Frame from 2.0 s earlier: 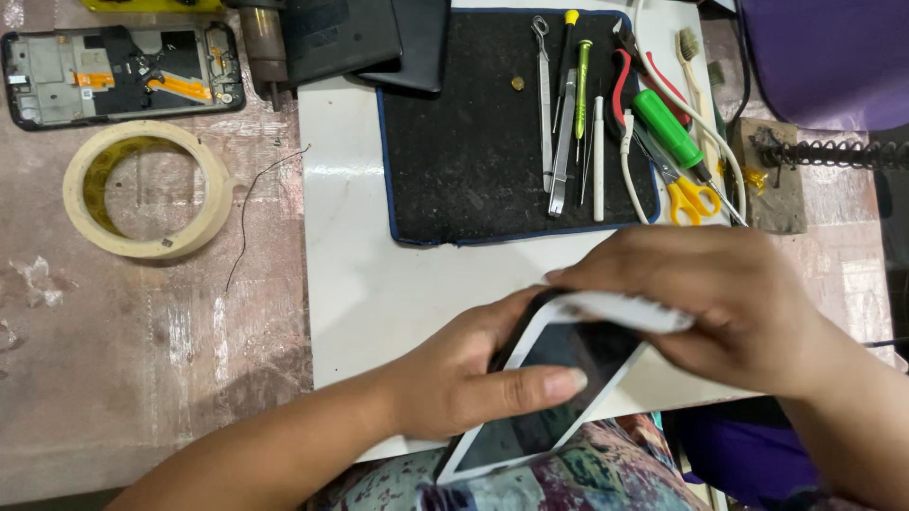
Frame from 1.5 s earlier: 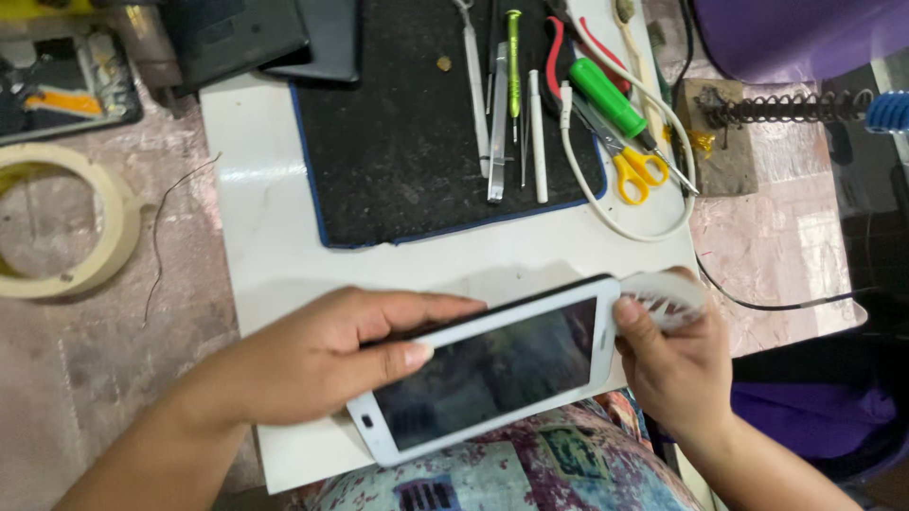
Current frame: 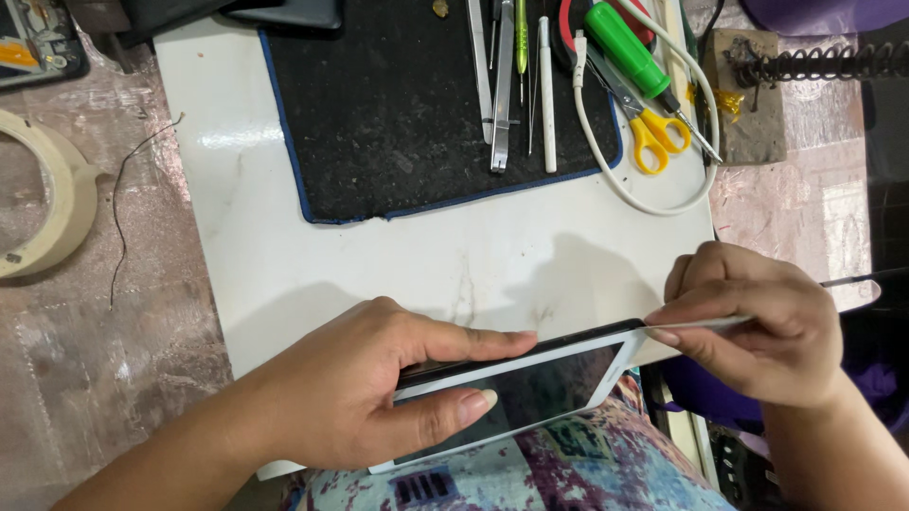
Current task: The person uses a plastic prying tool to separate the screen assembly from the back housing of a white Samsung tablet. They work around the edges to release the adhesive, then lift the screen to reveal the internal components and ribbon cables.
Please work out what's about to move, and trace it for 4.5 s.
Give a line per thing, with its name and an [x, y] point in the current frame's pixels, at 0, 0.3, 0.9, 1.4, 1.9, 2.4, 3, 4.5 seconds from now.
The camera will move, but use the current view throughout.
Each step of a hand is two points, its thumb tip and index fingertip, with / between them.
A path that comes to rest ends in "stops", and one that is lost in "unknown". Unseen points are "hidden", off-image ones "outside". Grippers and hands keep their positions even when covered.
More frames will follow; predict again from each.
white Samsung tablet: [508, 396] [502, 393] [500, 398] [520, 394] [522, 392] [488, 384] [483, 387] [482, 388]
round white plastic prying tool: [699, 324] [687, 325] [669, 333] [704, 396] [743, 399] [634, 327] [571, 323] [575, 344]
left hand: [484, 402]/[533, 348] [484, 390]/[527, 343] [489, 383]/[527, 343] [483, 437]/[529, 388] [479, 430]/[534, 386] [453, 339]/[504, 324] [452, 324]/[481, 330] [446, 298]/[481, 324]
right hand: [665, 337]/[661, 311] [647, 321]/[645, 306] [662, 328]/[638, 304] [672, 387]/[659, 347] [739, 407]/[691, 344] [628, 325]/[618, 309] [565, 313]/[557, 298] [554, 341]/[558, 308]

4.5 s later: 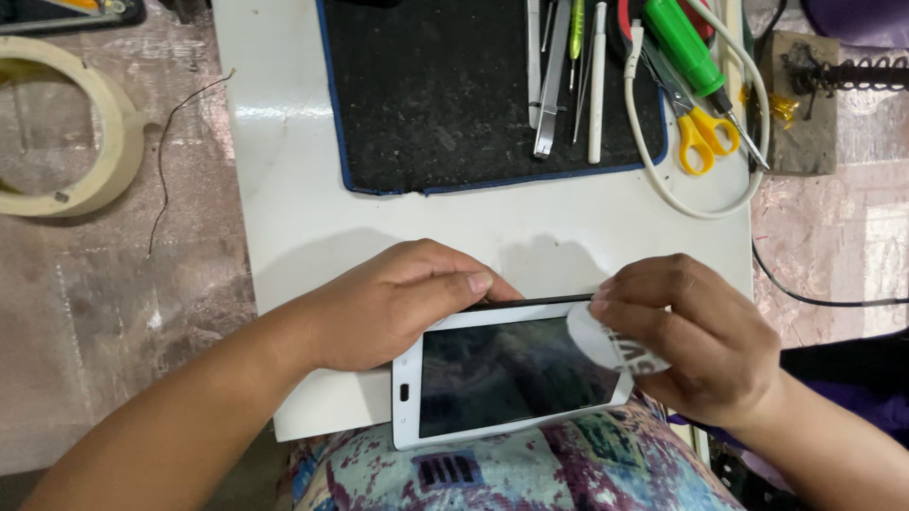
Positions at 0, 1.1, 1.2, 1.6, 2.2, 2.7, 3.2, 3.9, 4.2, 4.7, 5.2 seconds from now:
white Samsung tablet: [514, 373] [502, 362] [501, 361] [497, 360] [514, 368] [526, 366] [540, 360] [531, 361] [522, 370] [507, 372] [503, 361]
round white plastic prying tool: [615, 341] [552, 347] [551, 346] [539, 336] [558, 323] [581, 290] [614, 288] [624, 281] [574, 289] [506, 292] [532, 284]
left hand: [488, 280]/[517, 310] [486, 342]/[524, 315] [485, 343]/[519, 318] [490, 341]/[508, 325] [493, 352]/[517, 321] [492, 352]/[520, 320] [491, 345]/[551, 291] [490, 350]/[540, 299] [484, 358]/[514, 334] [484, 361]/[479, 341] [478, 354]/[470, 343]
right hand: [592, 335]/[603, 302] [553, 302]/[549, 288] [547, 301]/[550, 284] [556, 292]/[546, 273] [607, 356]/[578, 305] [598, 327]/[580, 286] [628, 306]/[616, 288] [618, 299]/[608, 283] [562, 313]/[553, 294] [493, 317]/[480, 286] [524, 311]/[513, 281]

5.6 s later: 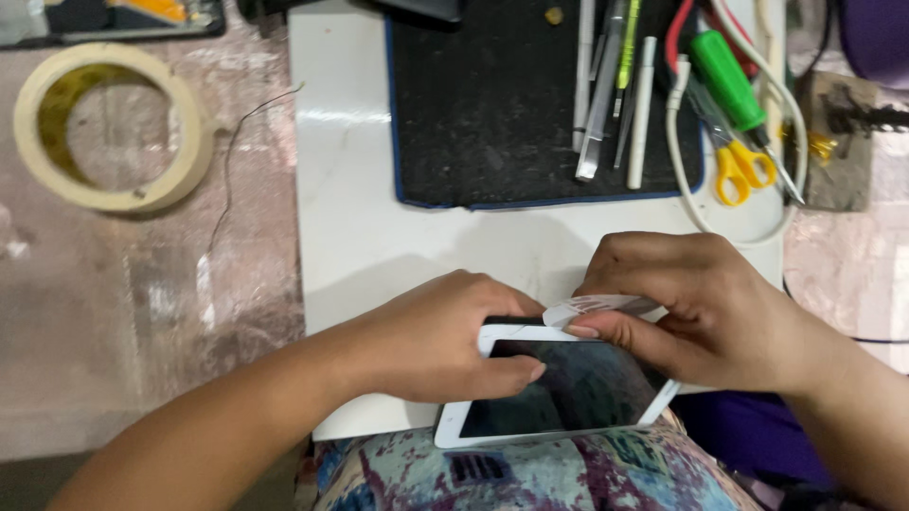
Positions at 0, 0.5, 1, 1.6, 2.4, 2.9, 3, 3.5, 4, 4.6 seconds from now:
white Samsung tablet: [554, 385] [577, 385] [578, 382] [644, 362] [620, 436] [608, 470] [600, 473] [630, 482] [620, 479] [622, 472]
round white plastic prying tool: [596, 307] [738, 317] [737, 323] [893, 301] [795, 219] [808, 343] [845, 373] [906, 459] [850, 429] [886, 464]
left hand: [529, 377]/[525, 366] [539, 368]/[549, 340] [537, 366]/[547, 347] [568, 385]/[595, 331] [612, 426]/[628, 273] [635, 436]/[679, 287] [670, 450]/[677, 277] outside/[688, 279] outside/[660, 294] outside/[662, 286]
right hand: [588, 337]/[580, 315] [719, 341]/[708, 324] [713, 342]/[716, 336] [808, 324]/[834, 292] [721, 319]/[720, 255] [722, 451]/[725, 403] [768, 448]/[759, 401] [816, 461]/[825, 456] [811, 409]/[784, 442] [806, 483]/[787, 464]

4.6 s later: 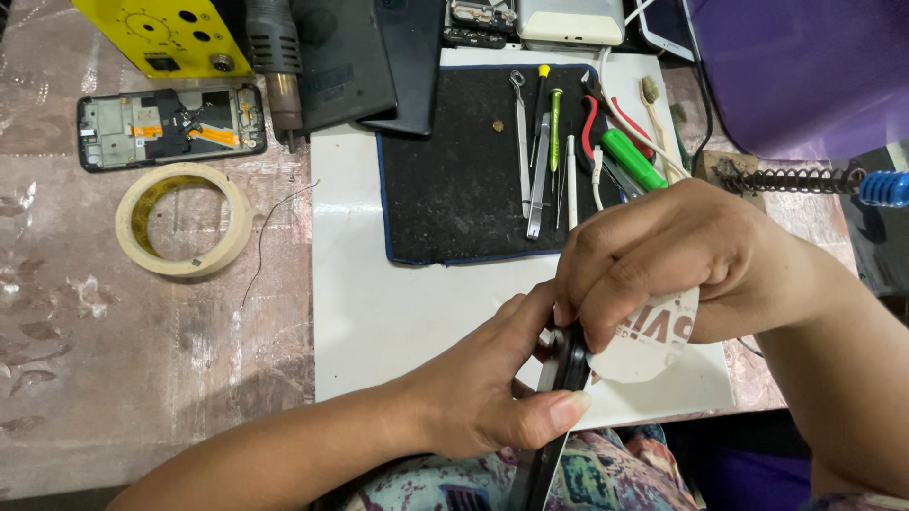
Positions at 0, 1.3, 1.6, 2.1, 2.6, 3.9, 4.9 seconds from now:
white Samsung tablet: [554, 423] [544, 430] [550, 428] [551, 395] [539, 348] [591, 432] [600, 431]
round white plastic prying tool: [642, 334] [632, 323] [639, 322] [670, 282] [721, 235] [718, 424] [672, 322]
left hand: [582, 407]/[580, 303] [589, 378]/[579, 298] [581, 383]/[583, 301] [582, 430]/[582, 264] [551, 401]/[542, 189] outside/[607, 281] outside/[597, 279]
right hand: [611, 356]/[599, 347] [617, 336]/[596, 334] [626, 343]/[598, 335] [654, 309]/[633, 295] [696, 250]/[714, 225] [786, 400]/[706, 404] [656, 307]/[643, 313]

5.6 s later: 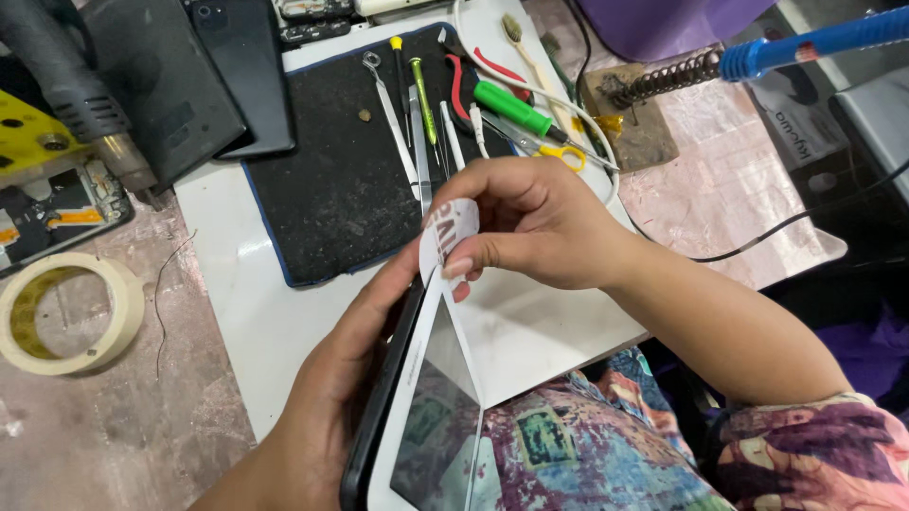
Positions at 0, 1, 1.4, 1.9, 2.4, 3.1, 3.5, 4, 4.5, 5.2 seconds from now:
white Samsung tablet: [426, 412] [400, 401] [405, 389] [411, 389] [415, 384] [425, 374] [417, 383] [425, 365] [422, 364] [363, 336]
round white plastic prying tool: [447, 241] [468, 247] [455, 235] [463, 244] [466, 258] [465, 306] [473, 325] [489, 340] [492, 345] [484, 239]
left hand: [410, 474]/[421, 246] [345, 478]/[433, 248] [381, 435]/[425, 241] [409, 430]/[434, 245] [413, 422]/[433, 241] [401, 374]/[429, 246] [427, 333]/[418, 243] [427, 320]/[411, 245] [420, 329]/[403, 248] [288, 290]/[235, 223]
right hand: [459, 263]/[438, 225] [482, 246]/[474, 235] [466, 240]/[462, 224] [478, 255]/[473, 235] [481, 271]/[470, 251] [477, 325]/[456, 301] [482, 340]/[464, 330] [499, 365]/[480, 356] [500, 368]/[485, 356] [488, 255]/[474, 205]

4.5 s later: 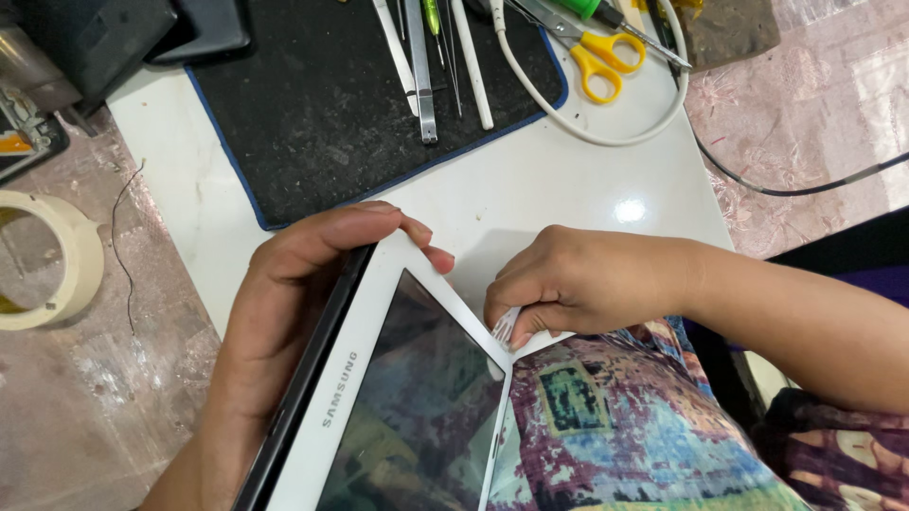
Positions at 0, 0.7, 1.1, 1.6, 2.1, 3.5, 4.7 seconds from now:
white Samsung tablet: [402, 409] [299, 404] outside [319, 482] [350, 467] [361, 474] [383, 497]
round white plastic prying tool: [506, 325] [504, 184] [471, 302] stops
left hand: [401, 355]/[376, 230] [153, 362]/[61, 232] outside outside/[36, 341] outside/[144, 318] outside/[216, 285] outside/[265, 300]
right hand: [515, 350]/[498, 332] [508, 203]/[492, 132] [480, 335]/[446, 202] outside outside [401, 486]/[358, 480] outside/[369, 498]

